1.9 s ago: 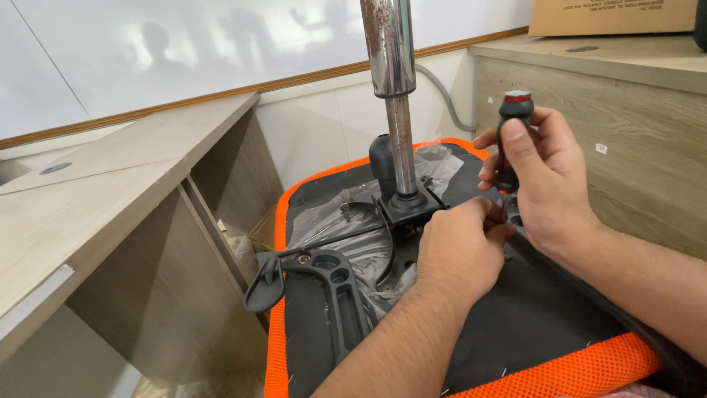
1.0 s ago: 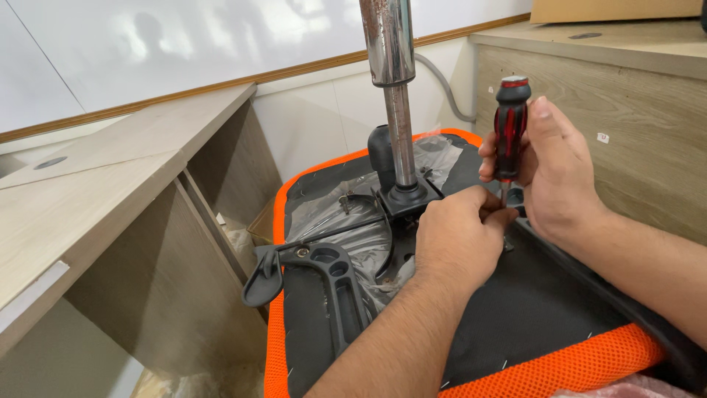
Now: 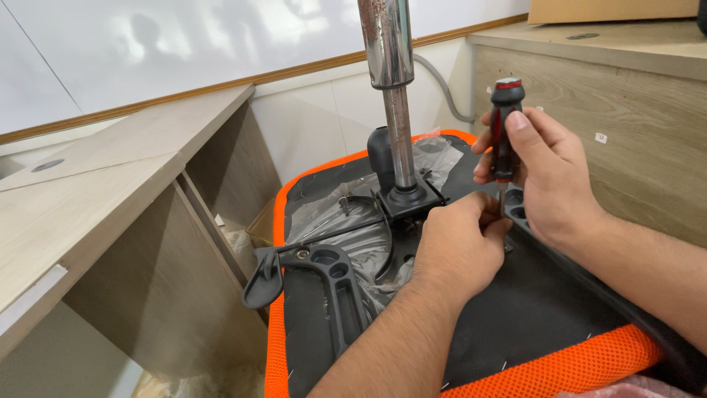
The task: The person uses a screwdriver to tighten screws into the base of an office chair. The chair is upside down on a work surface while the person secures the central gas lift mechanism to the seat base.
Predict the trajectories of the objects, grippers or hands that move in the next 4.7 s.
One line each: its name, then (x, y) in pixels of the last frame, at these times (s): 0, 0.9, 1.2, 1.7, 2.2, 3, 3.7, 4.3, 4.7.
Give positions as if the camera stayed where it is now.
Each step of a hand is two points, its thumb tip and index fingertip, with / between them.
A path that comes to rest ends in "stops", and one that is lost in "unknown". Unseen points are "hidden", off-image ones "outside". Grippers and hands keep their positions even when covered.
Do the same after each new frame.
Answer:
left hand: (506, 225)/(500, 216) (506, 238)/(503, 218) (503, 242)/(500, 218) (507, 230)/(502, 220) (504, 227)/(501, 220) stops
right hand: (517, 119)/(494, 123) (522, 118)/(493, 122) (494, 129)/(494, 130) (516, 121)/(489, 133) (530, 119)/(489, 123) (515, 123)/(487, 131) (498, 127)/(492, 130) (499, 129)/(490, 132) (493, 128)/(498, 125)

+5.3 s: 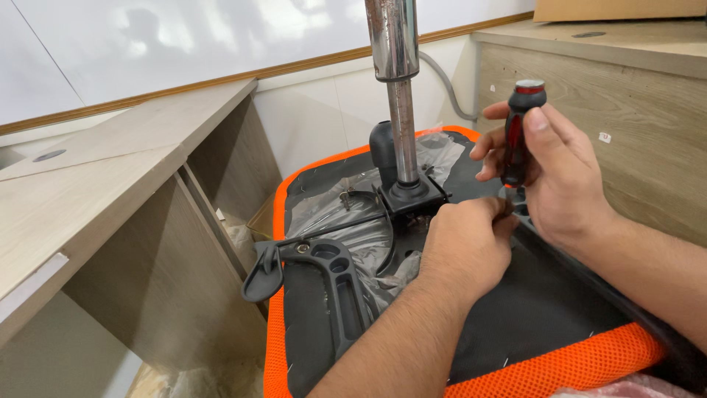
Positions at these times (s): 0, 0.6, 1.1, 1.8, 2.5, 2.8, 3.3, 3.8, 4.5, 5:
red and black screwdriver: (516, 149) (515, 149) (507, 150) stops
left hand: (514, 221)/(511, 213) (507, 238)/(504, 219) (509, 235)/(503, 219) (513, 226)/(508, 210) stops
right hand: (536, 116)/(497, 121) (503, 119)/(496, 125) (499, 126)/(497, 124) (497, 125)/(496, 124) (467, 100)/(496, 130) (464, 110)/(487, 136) (461, 106)/(493, 124) (464, 100)/(498, 129) (461, 101)/(499, 129) (463, 100)/(509, 128)

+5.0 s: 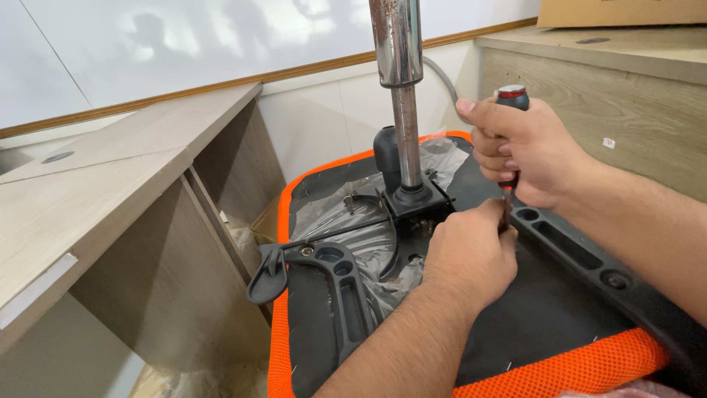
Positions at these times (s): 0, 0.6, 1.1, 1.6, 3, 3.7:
right hand: (467, 106)/(513, 134) (465, 99)/(500, 131) (467, 110)/(492, 135) (466, 107)/(507, 137) (472, 109)/(490, 126) (484, 99)/(499, 126)

